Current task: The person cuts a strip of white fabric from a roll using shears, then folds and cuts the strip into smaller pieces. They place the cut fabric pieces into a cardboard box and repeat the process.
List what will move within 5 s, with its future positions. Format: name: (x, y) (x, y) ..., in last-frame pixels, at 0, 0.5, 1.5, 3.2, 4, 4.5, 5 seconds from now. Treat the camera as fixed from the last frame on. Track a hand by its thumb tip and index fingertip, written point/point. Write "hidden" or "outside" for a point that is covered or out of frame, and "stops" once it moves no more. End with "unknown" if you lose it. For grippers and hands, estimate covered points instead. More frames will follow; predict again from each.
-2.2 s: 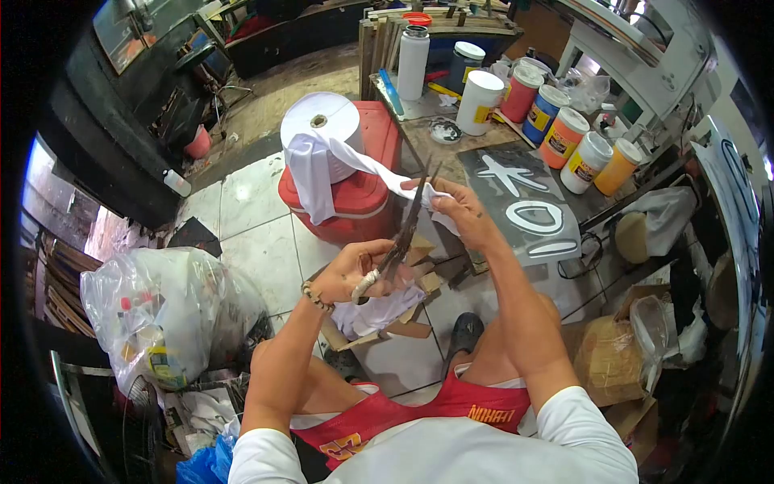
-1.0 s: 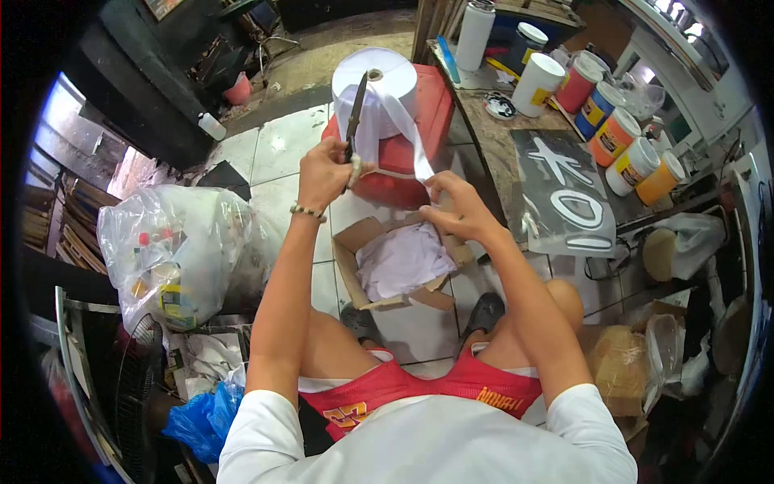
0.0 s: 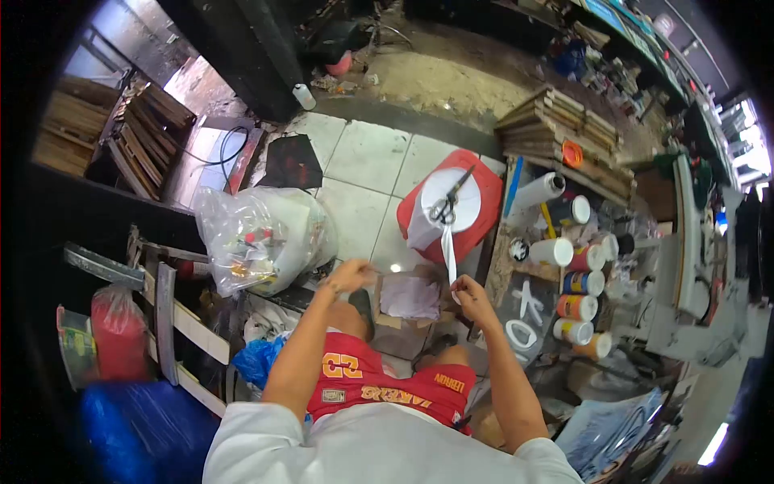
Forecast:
white fabric strip: (449, 252) (465, 237) hidden hidden (427, 230) stops
left hand: (373, 276)/(370, 265) (280, 241)/(280, 233) (220, 87)/(220, 90) (188, 5)/(184, 7) (266, 95)/(271, 96) (355, 69)/(358, 72) (442, 99)/(444, 102)
right hand: (458, 291)/(455, 286) (470, 211)/(479, 204) (386, 53)/(389, 58) (304, 92)/(308, 96) (328, 158)/(328, 156) (329, 223)/(326, 227) (340, 320)/(330, 315)

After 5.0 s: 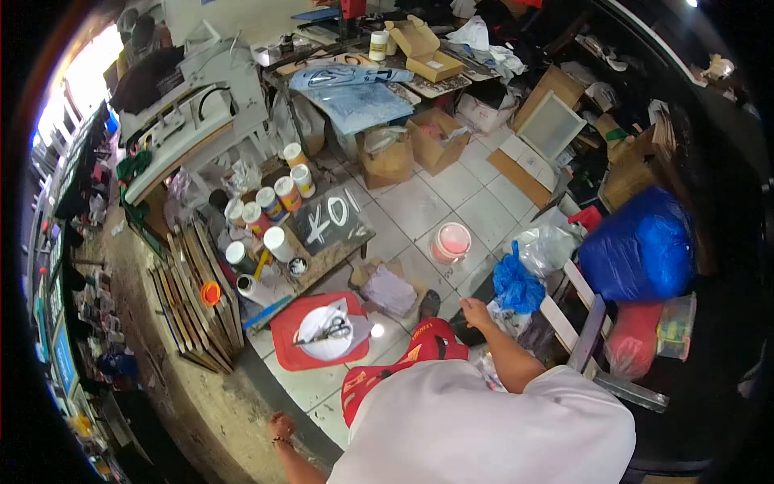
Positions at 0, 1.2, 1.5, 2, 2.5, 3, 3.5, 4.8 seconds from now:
large metal shears: (324, 332) (324, 332) (324, 332) (320, 336) (320, 339) (356, 340) (393, 267) (395, 250)
white fabric strip: (353, 332) (353, 332) (353, 332) (353, 332) (328, 324) (349, 291) (351, 280) (399, 266)
left hand: (284, 411)/(282, 408) (389, 291)/(396, 300) (416, 306)/(422, 308) (334, 322)/(333, 331) (332, 332)/(324, 344) (361, 329)/(352, 335) (410, 260)/(390, 267) (414, 245)/(396, 250)
right hand: (458, 297)/(461, 305) (436, 172)/(439, 174) (388, 176)/(398, 177) (338, 281)/(336, 276) (316, 332)/(305, 332) (326, 283)/(312, 284) (349, 254)/(342, 253) (386, 236)/(381, 243)

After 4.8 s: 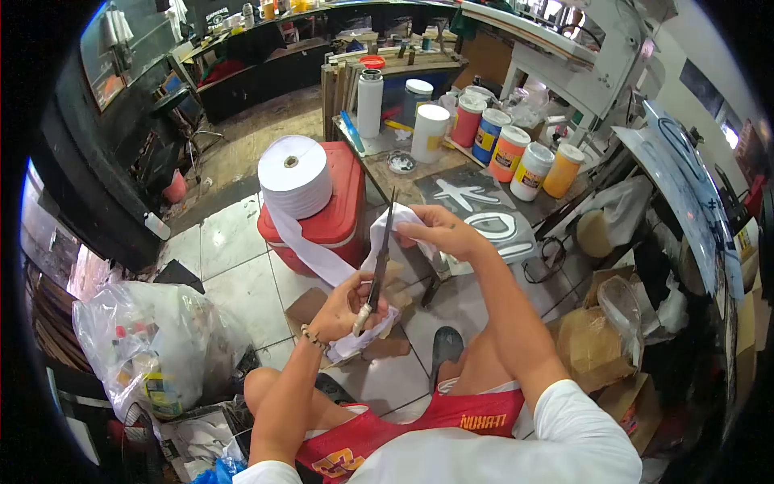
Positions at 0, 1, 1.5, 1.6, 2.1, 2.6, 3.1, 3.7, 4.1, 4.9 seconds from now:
large metal shears: (379, 272) (373, 269) (360, 279) (364, 274) (292, 247) (394, 296) (366, 270) (377, 270) (379, 269) (341, 256)
white fabric strip: (339, 269) (341, 254) (322, 264) (322, 263) (325, 266) (342, 255) (340, 253) (350, 249) (343, 250) (317, 246)
left hand: (382, 320)/(381, 277) (384, 313)/(383, 270) (371, 311)/(371, 269) (368, 309)/(372, 273) (314, 276)/(302, 242) (393, 328)/(403, 302) (376, 302)/(374, 266) (382, 315)/(386, 268) (387, 315)/(387, 273) (359, 284)/(351, 251)
right hand: (399, 228)/(390, 227) (390, 252)/(372, 250) (376, 257)/(362, 259) (376, 252)/(366, 256) (340, 286)/(345, 266) (411, 195)/(419, 183) (417, 230)/(404, 200) (396, 227)/(388, 225) (396, 230)/(378, 223) (372, 266)/(362, 255)

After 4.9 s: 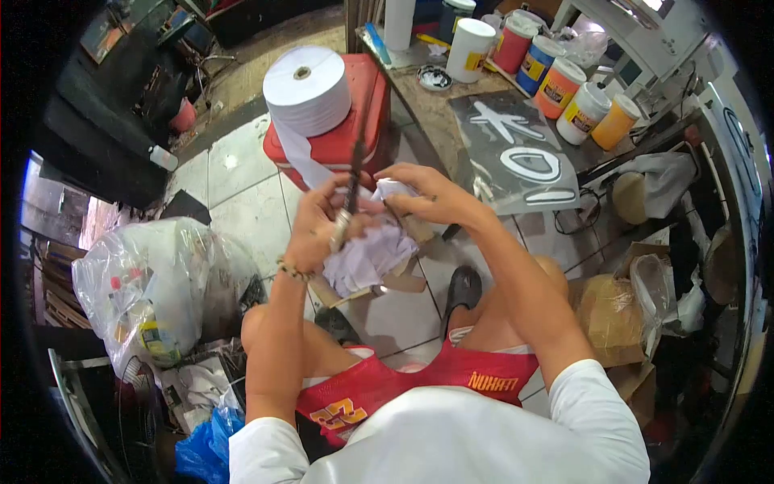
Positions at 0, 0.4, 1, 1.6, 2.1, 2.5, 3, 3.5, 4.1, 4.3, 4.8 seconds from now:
large metal shears: (353, 181) (304, 162) (410, 214) (401, 204) (404, 207) (402, 205) (363, 179) (287, 162) (407, 229) (398, 209) (401, 204)
white fabric strip: (312, 172) (344, 201) (359, 175) (367, 157) (365, 152) (368, 143) (335, 161) (338, 186) (382, 124) (367, 157) (375, 135)
left hand: (372, 220)/(366, 177) (329, 213)/(323, 163) (413, 257)/(421, 216) (406, 258)/(409, 208) (412, 269)/(419, 210) (410, 267)/(412, 212) (385, 228)/(375, 182) (319, 203)/(306, 156) (406, 266)/(421, 223) (406, 253)/(415, 208) (402, 257)/(410, 210)
right hand: (392, 196)/(379, 181) (368, 174)/(376, 162) (453, 137)/(463, 110) (440, 146)/(431, 145) (424, 162)/(398, 136) (432, 148)/(410, 142) (394, 190)/(391, 196) (349, 216)/(357, 206) (461, 117)/(468, 95) (455, 154)/(451, 119) (444, 165)/(433, 145)

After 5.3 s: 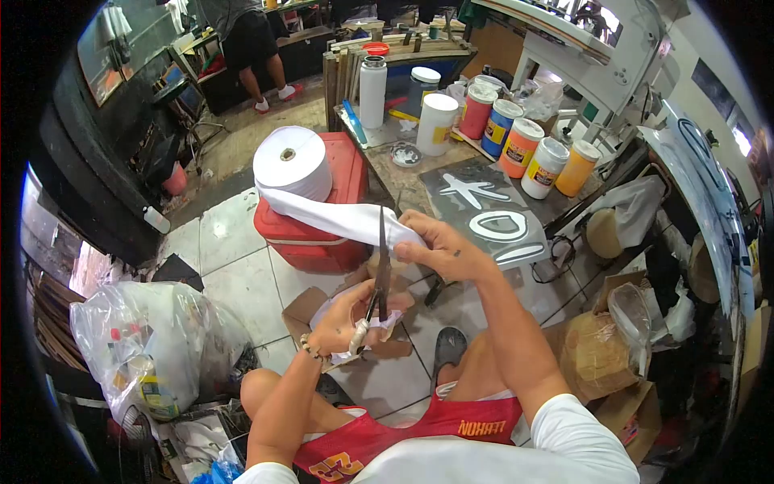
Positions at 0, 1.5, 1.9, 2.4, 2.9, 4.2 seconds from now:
large metal shears: (381, 278) (330, 251) (292, 246) (265, 235) (262, 251) (269, 73)
white fabric strip: (348, 220) (346, 237) (321, 248) (309, 250) (299, 263) (323, 163)
left hand: (389, 336)/(393, 279) (352, 295)/(343, 252) (322, 280)/(305, 239) (298, 256)/(278, 237) (283, 242)/(281, 249) (289, 84)/(274, 72)
right hand: (398, 246)/(396, 247) (375, 289)/(368, 276) (344, 319)/(342, 302) (351, 274)/(356, 256) (347, 312)/(332, 299) (385, 228)/(375, 220)

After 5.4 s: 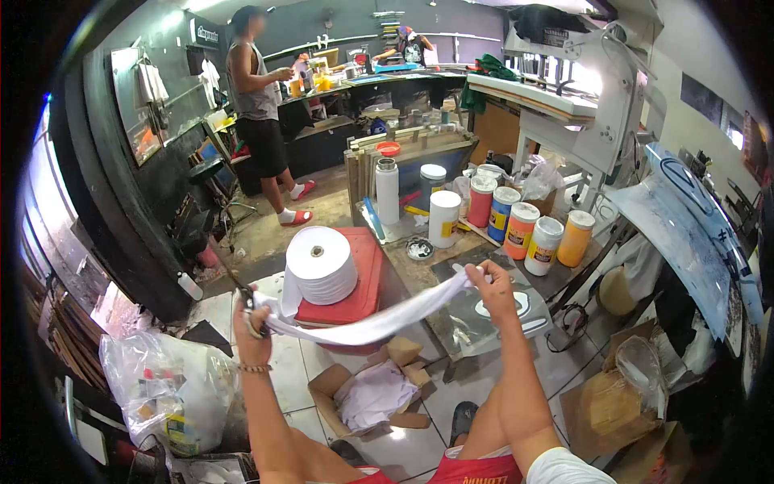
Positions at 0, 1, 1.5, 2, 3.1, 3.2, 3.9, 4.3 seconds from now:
large metal shears: (244, 294) (389, 324) (411, 339) (330, 297) (289, 158) (290, 139) (268, 114) (286, 96)
white fabric strip: (369, 329) (343, 321) (342, 325) (363, 315) (351, 312) (351, 313) (345, 310) (342, 310)
left hand: (265, 307)/(256, 286) (391, 370)/(383, 332) (397, 382)/(396, 348) (347, 332)/(325, 311) (297, 168)/(276, 161) (298, 144)/(281, 145) (260, 121)/(268, 111) (265, 113)/(271, 108)
right hand: (467, 265)/(473, 277) (384, 318)/(367, 341) (374, 331)/(369, 349) (381, 328)/(378, 328) (382, 335)/(386, 332) (382, 338)/(386, 334) (380, 335)/(386, 333) (372, 333)/(378, 332)

